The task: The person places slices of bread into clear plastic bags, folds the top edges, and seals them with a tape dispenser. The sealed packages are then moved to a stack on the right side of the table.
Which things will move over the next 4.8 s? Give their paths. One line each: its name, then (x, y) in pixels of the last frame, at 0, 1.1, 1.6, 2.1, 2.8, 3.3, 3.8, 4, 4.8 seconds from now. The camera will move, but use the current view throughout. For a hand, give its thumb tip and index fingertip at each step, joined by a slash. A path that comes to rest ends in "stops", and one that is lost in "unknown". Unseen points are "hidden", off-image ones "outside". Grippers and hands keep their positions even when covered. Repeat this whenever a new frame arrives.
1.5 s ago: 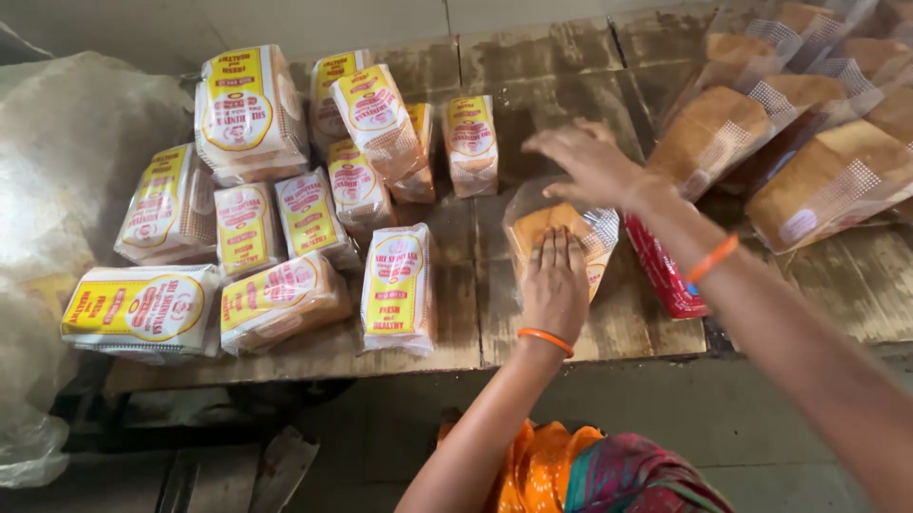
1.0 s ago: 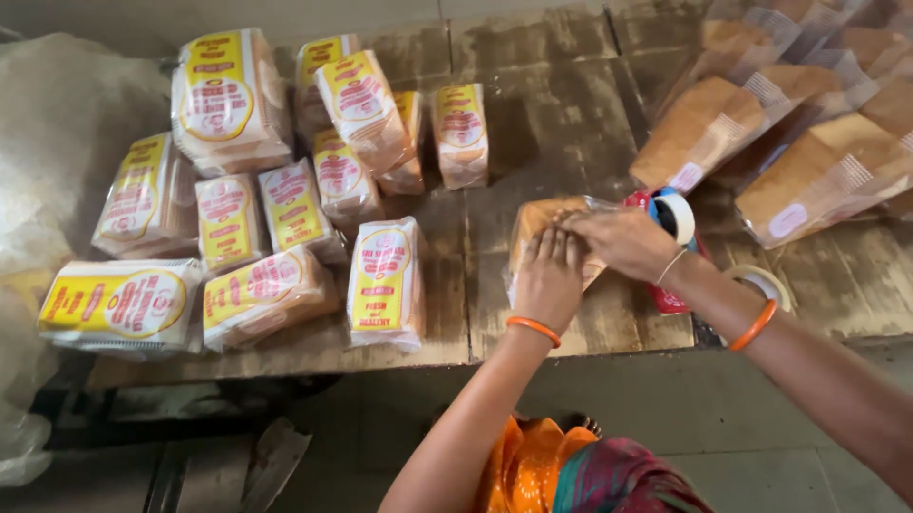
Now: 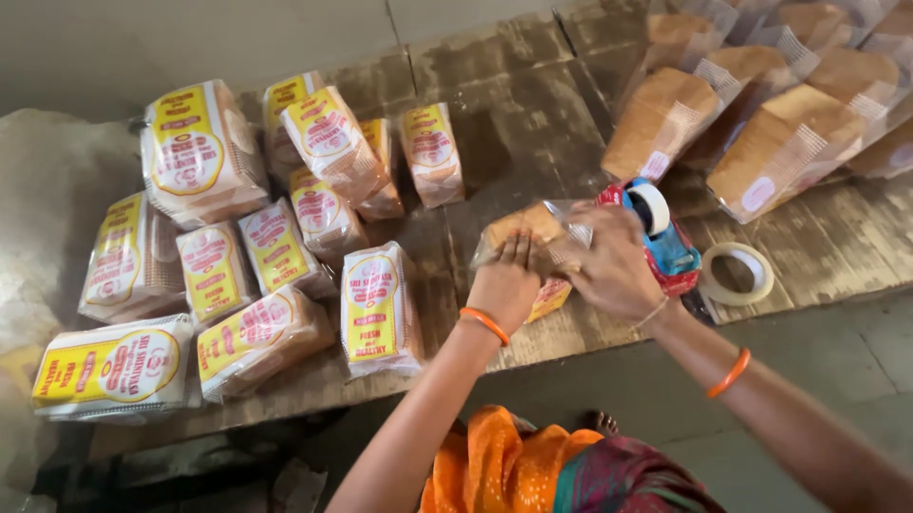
left hand: (529, 274)/(532, 238) (531, 272)/(535, 242) (527, 272)/(533, 241) (531, 271)/(540, 242) (524, 219)/(515, 214) (524, 242)/(528, 224) (525, 232)/(524, 228) (526, 233)/(525, 223) (533, 239)/(497, 229)
right hand: (565, 273)/(555, 247) (681, 242)/(684, 240) (688, 294)/(701, 299) (697, 294)/(708, 283) (546, 282)/(564, 242) (542, 270)/(563, 222) (544, 269)/(574, 253) (549, 269)/(580, 254) (570, 285)/(595, 259)

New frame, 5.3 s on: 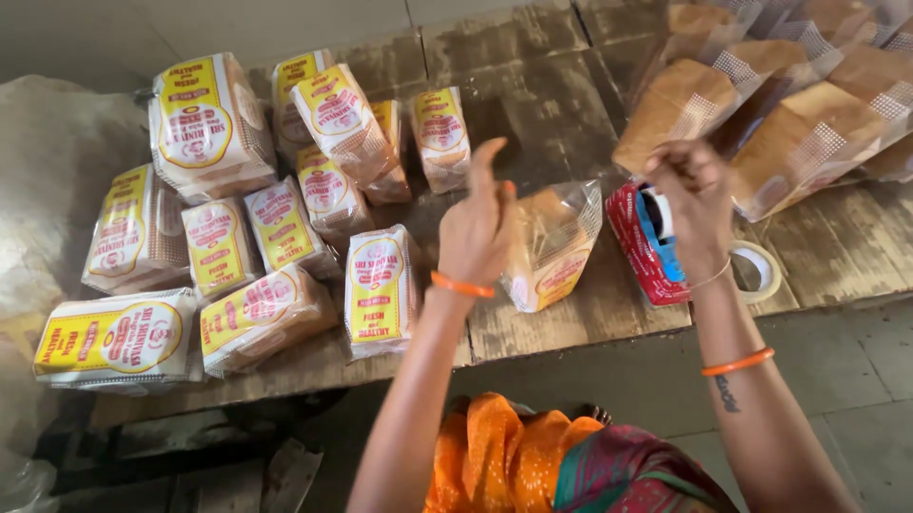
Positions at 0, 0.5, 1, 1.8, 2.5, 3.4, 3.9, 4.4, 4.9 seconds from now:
bread in clear printed bag: (549, 245) (549, 245) (553, 245) (573, 241) (565, 247) (572, 238) (568, 241) (566, 252) (568, 243)
left hand: (522, 203)/(499, 158) (505, 218)/(487, 189) (505, 207)/(487, 186) (585, 250)/(570, 217) (556, 221)/(551, 209) (564, 220)/(567, 197) (558, 222)/(562, 199) (559, 225)/(562, 196) (533, 216)/(532, 227)
right hand: (642, 175)/(647, 155) (630, 181)/(634, 166) (582, 200)/(584, 188) (591, 191)/(586, 191) (576, 260)/(581, 243) (693, 280)/(705, 264) (727, 271)/(733, 269) (573, 197)/(565, 203) (558, 212)/(561, 163)

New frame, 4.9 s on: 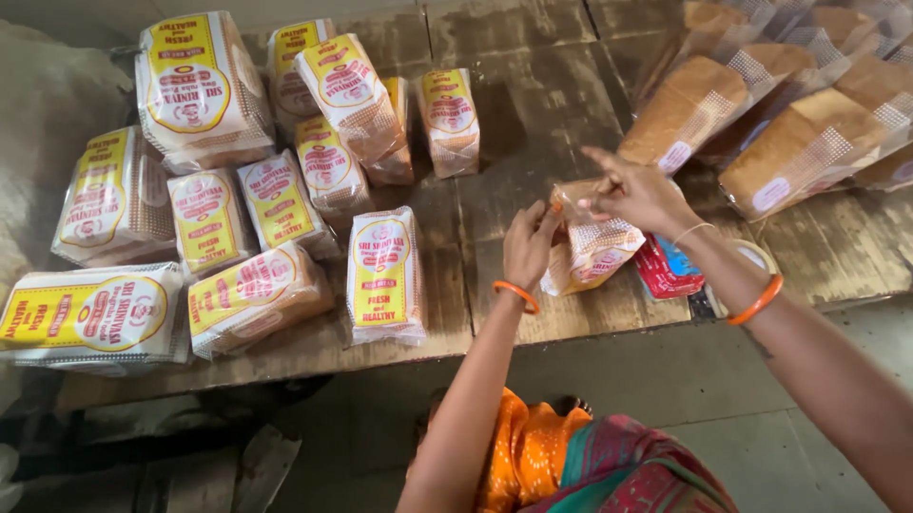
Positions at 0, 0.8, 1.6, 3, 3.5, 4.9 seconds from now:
bread in clear printed bag: (589, 239) (596, 237) (575, 234) (447, 221) stops
bread in clear printed bag: (682, 114) (682, 114) (682, 114) (757, 83) (607, 236) (599, 201)
left hand: (558, 210)/(554, 221) (561, 225)/(556, 237) (488, 270)/(480, 263) (760, 13)/(776, 6) (584, 230)/(613, 197) (621, 234)/(624, 196)
right hand: (584, 207)/(588, 156) (596, 195)/(598, 167) (591, 228)/(580, 183) outside (685, 210)/(694, 205) (621, 164)/(604, 112)

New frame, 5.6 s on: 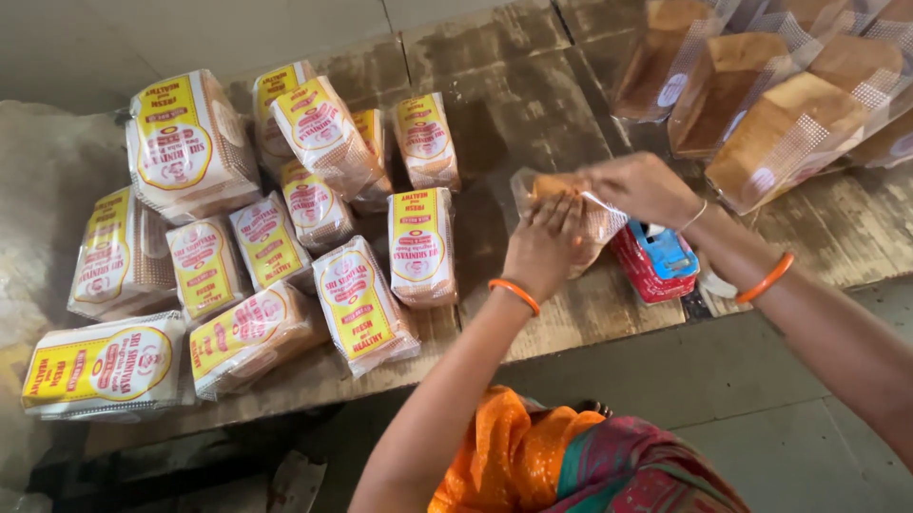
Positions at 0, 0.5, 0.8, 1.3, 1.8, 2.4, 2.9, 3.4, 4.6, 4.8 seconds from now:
red and blue tape dispenser: (656, 256) (656, 256) (656, 256) (656, 256) (656, 256) (656, 256) (660, 253) (644, 261) (636, 248) (636, 248)
nearly empty tape roll: (654, 213) (654, 213) (654, 213) (654, 213) (654, 213) (654, 213) (654, 213) (654, 213) (765, 217) (805, 237)
black tape spool hub: hidden hidden hidden hidden hidden hidden hidden hidden (760, 220) (796, 241)
left hand: (579, 243)/(572, 198) (585, 238)/(584, 197) (577, 236)/(573, 195) (553, 236)/(538, 199) (587, 242)/(577, 195) (566, 246)/(571, 207) (579, 249)/(576, 207) (576, 245)/(573, 204) (739, 233)/(700, 215) (780, 240)/(754, 229)
right hand: (593, 190)/(589, 180) (598, 183)/(567, 128) (587, 195)/(574, 182) (579, 253)/(566, 208) (609, 242)/(592, 220) (735, 191)/(725, 186) (680, 256)/(685, 261) (667, 250)/(670, 252) (799, 213)/(794, 194) (833, 237)/(830, 226)

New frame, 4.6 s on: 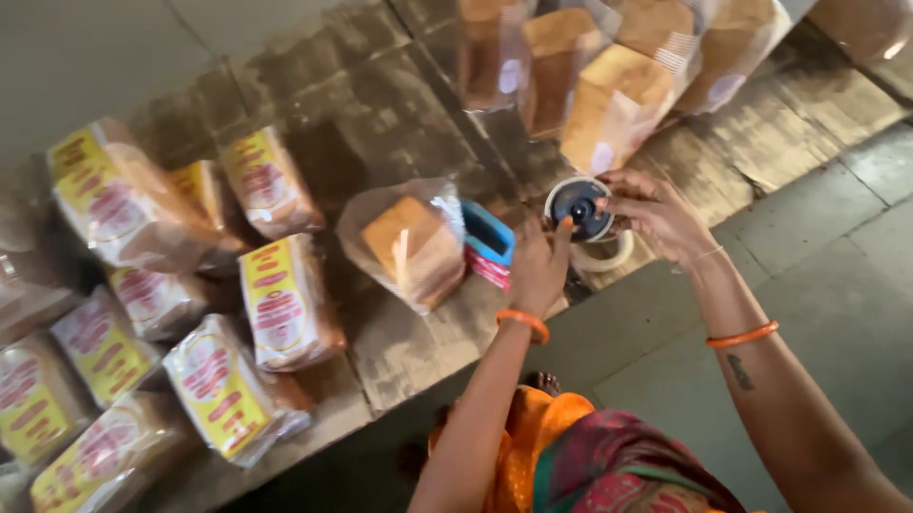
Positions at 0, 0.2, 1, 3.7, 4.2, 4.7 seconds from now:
nearly empty tape roll: (579, 209) (646, 201) (682, 170) outside hidden hidden
black tape spool hub: (581, 209) (629, 210) (661, 189) hidden hidden hidden
left hand: (566, 226)/(533, 213) (613, 214)/(592, 207) (645, 186)/(615, 188) unknown
right hand: (606, 198)/(601, 179) (652, 203)/(650, 191) (673, 186)/(676, 185) outside outside outside

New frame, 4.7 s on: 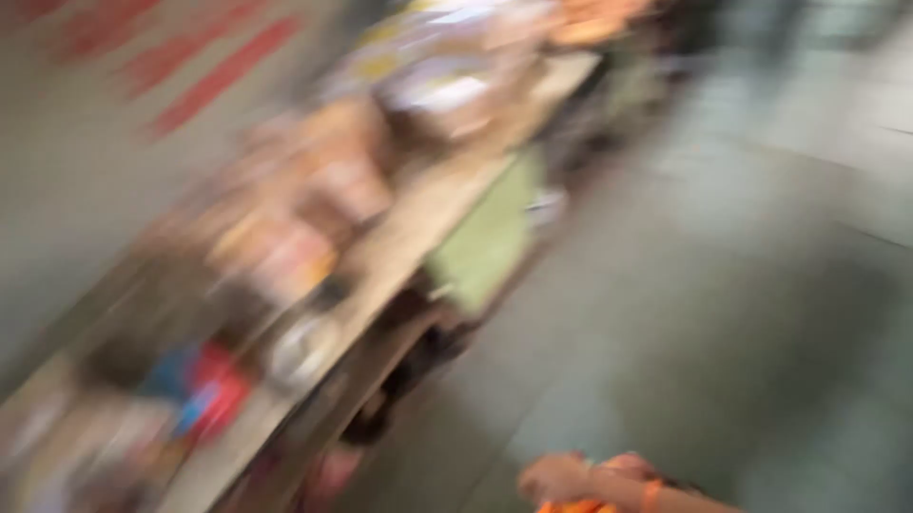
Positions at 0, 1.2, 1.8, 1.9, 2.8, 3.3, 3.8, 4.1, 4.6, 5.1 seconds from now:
red and blue tape dispenser: (197, 392) (219, 435) (225, 439) (225, 439) (225, 439) (225, 439) (225, 439) (225, 439) (228, 439) (247, 422)
full roll of clear tape: (302, 349) (370, 349) (389, 311) (389, 320) (393, 328) (392, 332) (394, 332) (385, 337) (314, 368) (259, 361)
black tape spool hub: hidden (305, 328) (321, 324) (320, 330) (322, 334) (320, 337) (324, 335) (309, 340) (203, 407) (159, 427)
left hand: (550, 496)/(533, 481) (234, 468)/(189, 493) (310, 327)/(317, 330) (310, 328)/(315, 330) (316, 344)/(329, 345) (313, 336)/(330, 349) (314, 324)/(317, 332) (303, 335)/(290, 334) (203, 463)/(158, 482) (227, 467)/(178, 492)
right hand: (545, 473)/(532, 466) (315, 398)/(291, 343) (333, 348)/(324, 297) (336, 355)/(322, 304) (321, 362)/(309, 308) (328, 364)/(313, 310) (339, 362)/(319, 312) (335, 363)/(309, 318) (217, 401)/(224, 377) (171, 404)/(178, 395)

